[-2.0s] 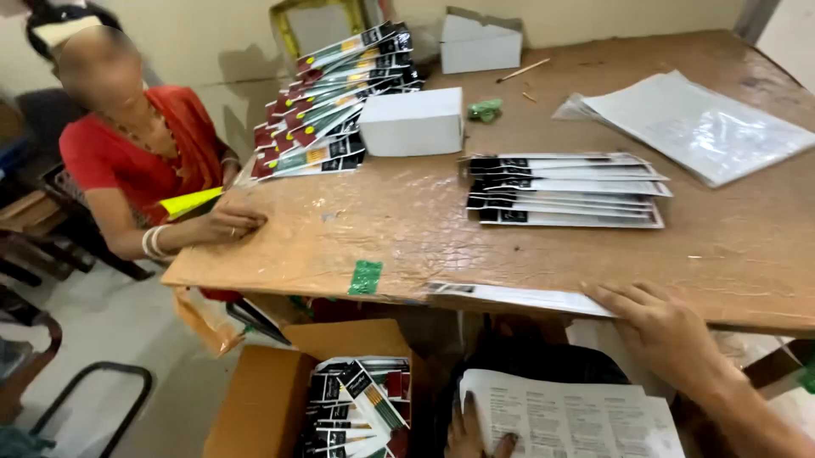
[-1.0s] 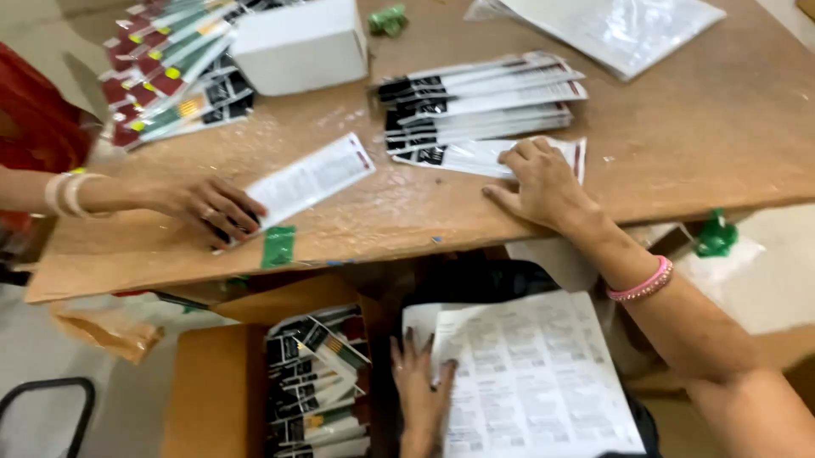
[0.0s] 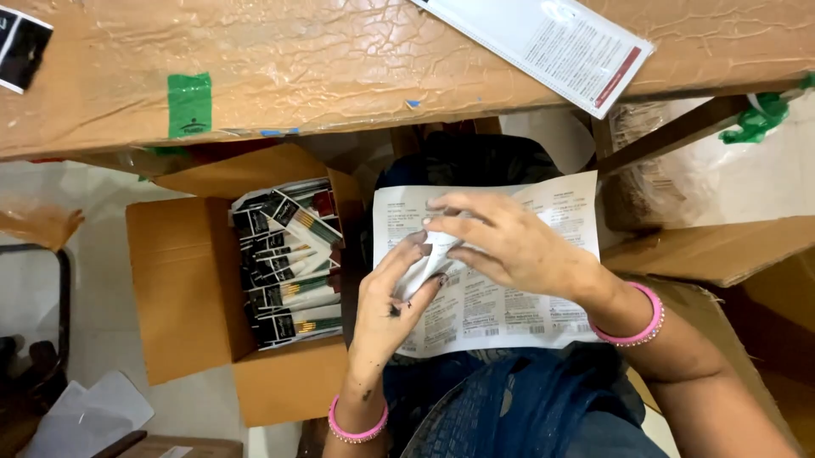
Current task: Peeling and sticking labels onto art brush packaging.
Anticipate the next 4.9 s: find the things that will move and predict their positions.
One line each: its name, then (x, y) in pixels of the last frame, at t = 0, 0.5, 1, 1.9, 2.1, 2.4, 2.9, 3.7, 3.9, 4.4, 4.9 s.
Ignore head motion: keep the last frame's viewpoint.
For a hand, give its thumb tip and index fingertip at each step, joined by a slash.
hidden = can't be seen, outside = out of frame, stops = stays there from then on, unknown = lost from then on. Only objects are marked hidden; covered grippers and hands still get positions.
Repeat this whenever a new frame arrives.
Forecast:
art brush packet: (535, 33) (535, 33) (535, 33) (535, 33) (535, 33) (535, 33) (528, 16) (445, 85) (460, 60) (454, 63) (445, 65)
sheet of printed labels: (490, 274) (493, 268) (466, 223) (466, 240) (467, 252) (482, 275) (492, 289) stops
white printed label: (436, 248) (422, 236) (447, 254) (383, 251) (380, 235) (368, 234) (398, 254) (417, 188) (415, 196) (400, 183) (437, 180)
left hand: (437, 281)/(427, 249) (401, 251)/(394, 231) (447, 271)/(440, 220) (364, 258)/(365, 243) (357, 248)/(357, 225) (342, 249)/(340, 220) (376, 262)/(370, 247) (389, 226)/(375, 207) (391, 228)/(377, 207) (381, 228)/(360, 199) (399, 205)/(386, 178)
right hand: (453, 254)/(432, 222) (471, 275)/(474, 268) (492, 245)/(485, 216) (480, 238)/(476, 223) (461, 195)/(457, 148) (496, 217)/(491, 195) (595, 98)/(572, 127) (521, 207)/(498, 163) (591, 110)/(531, 122) (570, 73)/(564, 46) (514, 174)/(518, 167)

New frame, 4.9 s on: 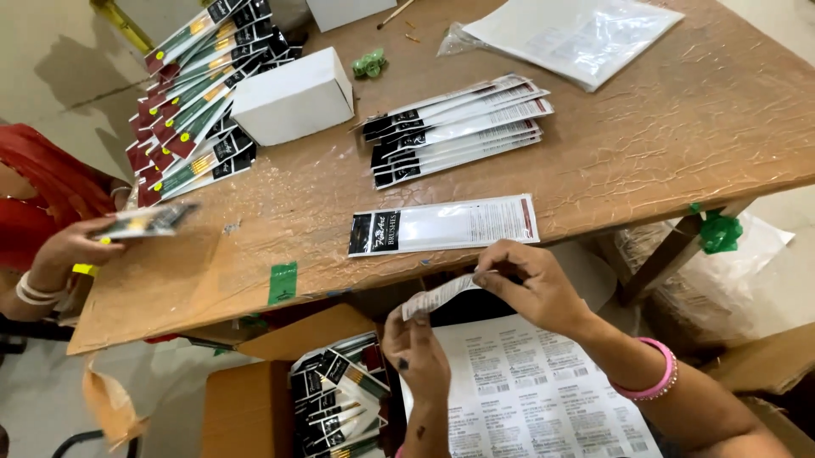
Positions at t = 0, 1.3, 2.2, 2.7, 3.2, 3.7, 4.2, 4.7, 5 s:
white printed label: (439, 295) (419, 218) (426, 223) (425, 226) stops
left hand: (418, 319)/(408, 301) (390, 229)/(385, 222) (395, 238)/(370, 215) (395, 239)/(370, 214) (395, 240)/(370, 215) (396, 241)/(372, 216) (398, 244)/(378, 219) (390, 238)/(365, 216) (415, 250)/(412, 225)
right hand: (481, 282)/(483, 277) (454, 210)/(451, 202) (457, 225)/(455, 185) (458, 226)/(463, 194) (456, 228)/(462, 198) (455, 229)/(461, 203) (457, 233)/(462, 214) (462, 217)/(468, 203) (439, 237)/(436, 212)

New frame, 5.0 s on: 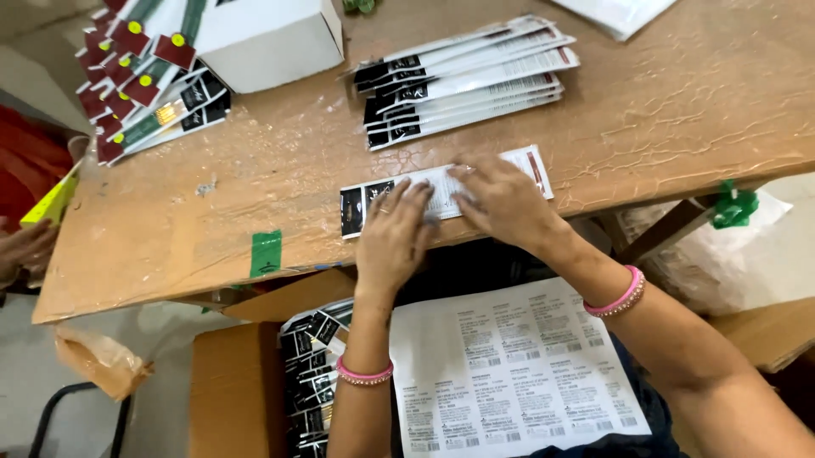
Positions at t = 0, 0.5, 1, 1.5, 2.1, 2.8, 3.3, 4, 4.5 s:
art brush packet: (446, 192) (422, 193) (307, 156) (130, 202) stops
art brush packet: hidden hidden hidden (452, 131) (451, 184) (452, 176) stops
sheet of printed labels: (516, 374) (516, 374) (500, 331) (510, 337) (514, 362) (486, 359) (486, 360) (498, 355) (473, 344)
white printed label: (439, 193) (414, 202) (287, 173) (250, 197) (250, 197) hidden hidden hidden hidden
white printed label: hidden hidden hidden hidden hidden (425, 332) (431, 325) (463, 344) (487, 343)
left hand: (425, 212)/(423, 185) (380, 271)/(329, 239) (457, 352)/(416, 322) (458, 358)/(418, 324) (439, 361)/(401, 328) (428, 353)/(411, 323) (424, 332)/(423, 318) (423, 300)/(418, 294) (481, 362)/(445, 303)
right hand: (453, 198)/(450, 170) (481, 228)/(482, 162) (401, 183)/(368, 167) (469, 137)/(457, 118) (487, 214)/(469, 197) (449, 327)/(429, 317) (455, 329)/(438, 324) (498, 365)/(489, 356) (522, 345)/(516, 333)

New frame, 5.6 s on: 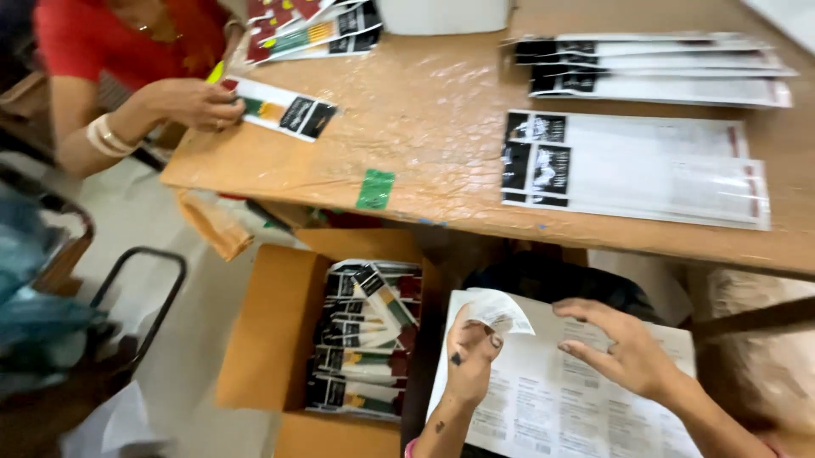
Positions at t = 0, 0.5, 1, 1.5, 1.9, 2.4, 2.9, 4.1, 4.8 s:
art brush packet: (633, 188) (640, 195) (647, 184) (632, 192) (592, 220) (580, 207) stops
art brush packet: (624, 135) (620, 144) (603, 129) stops
sheet of printed labels: (567, 388) (582, 377) (582, 377) (582, 377) (582, 377) (582, 377) (582, 377) (573, 364) (600, 387)
white printed label: (499, 312) (484, 327) (478, 319) (496, 329) (493, 322) (496, 304) (537, 283) (696, 330) (625, 323)
left hand: (491, 339)/(485, 309) (480, 346)/(473, 317) (489, 337)/(483, 310) (497, 344)/(491, 315) (484, 343)/(478, 312) (492, 327)/(490, 310) (525, 295)/(515, 273) (570, 336)/(554, 310) (557, 328)/(546, 277)
right hand: (566, 346)/(561, 313) (597, 242)/(627, 171) (597, 232)/(612, 172) (579, 267)/(582, 202) (584, 255)/(607, 210) (560, 234)/(573, 179) (556, 291)/(552, 282) (715, 334)/(725, 325) (671, 340)/(690, 329)

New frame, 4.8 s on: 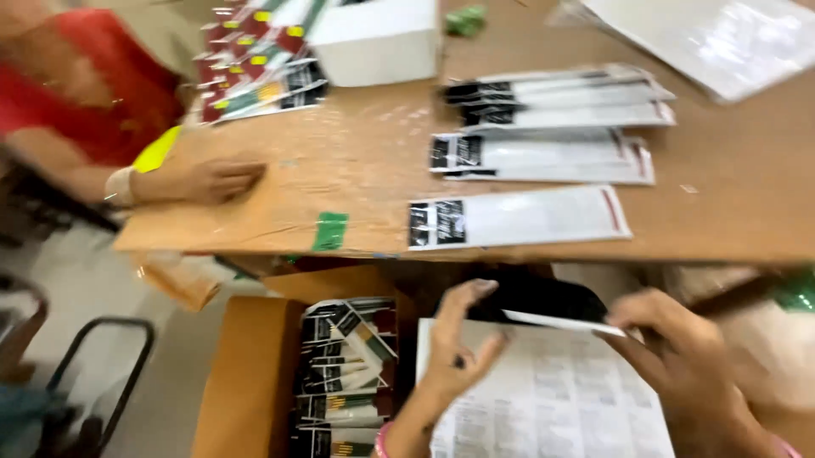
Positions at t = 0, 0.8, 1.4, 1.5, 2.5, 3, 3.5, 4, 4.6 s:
art brush packet: (518, 218) (518, 218) (518, 218) (518, 218) (518, 218) (518, 218) (520, 213) (533, 214) (464, 206)
white printed label: (563, 323) (517, 203) (521, 212) (524, 214) (521, 212) (522, 210) (524, 211) (533, 211) (469, 206)
left hand: (502, 336)/(486, 289) (474, 219)/(463, 199) (475, 226)/(460, 210) (474, 225)/(451, 196) (474, 224)/(458, 214) (475, 222)/(446, 200) (478, 224)/(455, 203) (486, 211)/(478, 189) (517, 255)/(519, 215)
right hand: (604, 334)/(616, 321) (550, 216)/(550, 209) (554, 224)/(574, 169) (556, 226)/(577, 173) (553, 222)/(570, 184) (551, 220)/(571, 183) (548, 221)/(568, 182) (561, 206)/(565, 184) (553, 235)/(551, 200)

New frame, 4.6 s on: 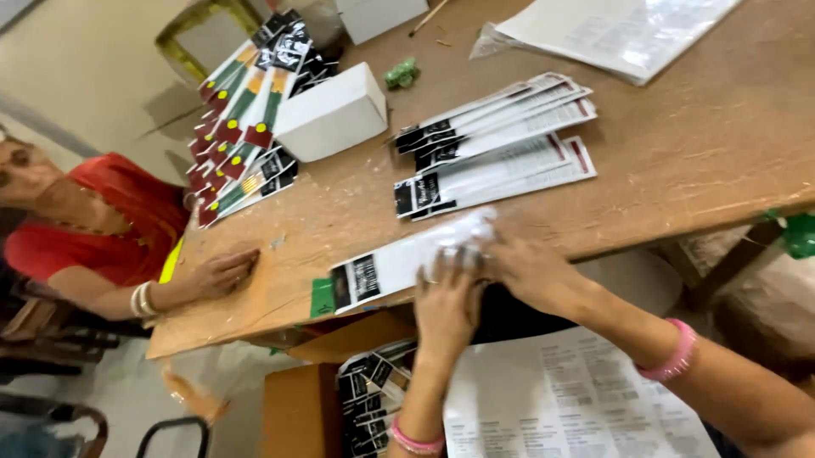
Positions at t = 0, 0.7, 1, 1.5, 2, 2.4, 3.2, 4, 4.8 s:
art brush packet: (414, 261) (337, 259) (204, 306) stops
art brush packet: (480, 176) (475, 194) (478, 242) (473, 263) (473, 263) (473, 263) (473, 263) (473, 263) (467, 253)
art brush packet: (504, 191) (499, 204) (486, 196) stops
sheet of printed labels: (567, 401) (567, 401) (567, 401) (561, 433) (542, 424) (545, 412) (541, 409) (537, 409) (564, 425)
white printed label: (414, 261) (332, 258) (270, 258) hidden hidden hidden hidden hidden hidden
white printed label: hidden hidden hidden hidden hidden (451, 434) (453, 438) (452, 434) (479, 437)
left hand: (481, 287)/(468, 250) (379, 258)/(371, 247) (430, 349)/(420, 333) (489, 436)/(447, 402) (455, 456)/(420, 413) outside/(439, 408) (448, 453)/(407, 412) (438, 436)/(396, 395) (471, 438)/(466, 422)
right hand: (507, 258)/(495, 227) (520, 221)/(521, 192) (538, 275)/(536, 257) (536, 402)/(510, 367) (513, 426)/(493, 397) (473, 446)/(458, 432) (474, 445)/(460, 432) outside (480, 294)/(476, 241)

